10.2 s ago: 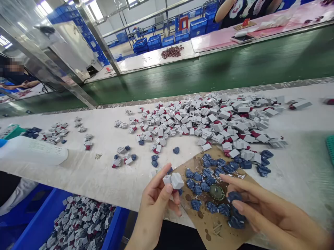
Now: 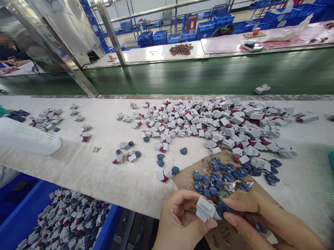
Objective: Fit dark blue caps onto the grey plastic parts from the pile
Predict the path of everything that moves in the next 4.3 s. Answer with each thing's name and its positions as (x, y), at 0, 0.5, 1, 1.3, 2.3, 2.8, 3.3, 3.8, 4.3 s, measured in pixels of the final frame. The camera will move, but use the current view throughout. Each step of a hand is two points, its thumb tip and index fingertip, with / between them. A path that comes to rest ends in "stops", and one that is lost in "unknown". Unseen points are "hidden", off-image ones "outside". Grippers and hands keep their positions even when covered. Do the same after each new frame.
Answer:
grey plastic part: (206, 210) (212, 224) (208, 215) (207, 218) (213, 211) (175, 171) (137, 140) (154, 146) (207, 174)
dark blue cap: hidden hidden (224, 220) (224, 220) (226, 220) (183, 171) (142, 137) (161, 143) (215, 171)
grey plastic part: (262, 89) (262, 89) (262, 89) (262, 89) (262, 89) (262, 89) (188, 88) (253, 114) hidden
left hand: (222, 219)/(206, 203) (237, 241)/(213, 214) (226, 230)/(211, 211) (211, 208)/(214, 216) (202, 189)/(224, 203) (175, 151)/(178, 163) (137, 128)/(139, 134) (158, 132)/(158, 139) (195, 149)/(203, 166)

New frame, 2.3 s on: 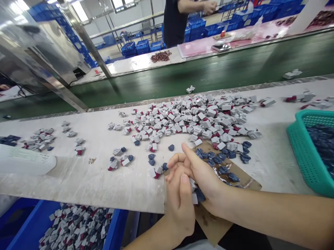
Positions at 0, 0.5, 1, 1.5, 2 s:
grey plastic part: (193, 191) (161, 165) (128, 145) (141, 147) (182, 162)
dark blue cap: (200, 195) (167, 164) (132, 141) (147, 144) (188, 158)
grey plastic part: (190, 89) (190, 89) (171, 93) (221, 109) hidden
left hand: (183, 175)/(201, 183) (158, 149)/(163, 159) (126, 135)/(129, 140) (143, 135)/(145, 141) (168, 143)/(181, 156)
right hand: (180, 140)/(171, 170) (177, 108)/(171, 122) (166, 96)/(168, 95) (215, 111)/(217, 109) (183, 161)/(200, 172)

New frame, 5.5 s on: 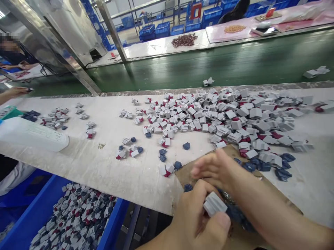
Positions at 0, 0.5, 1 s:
grey plastic part: (215, 205) (221, 210) (161, 157)
dark blue cap: (233, 211) (189, 175) (165, 155)
left hand: (223, 208)/(219, 208) (218, 206)/(227, 200) (158, 148)/(166, 155)

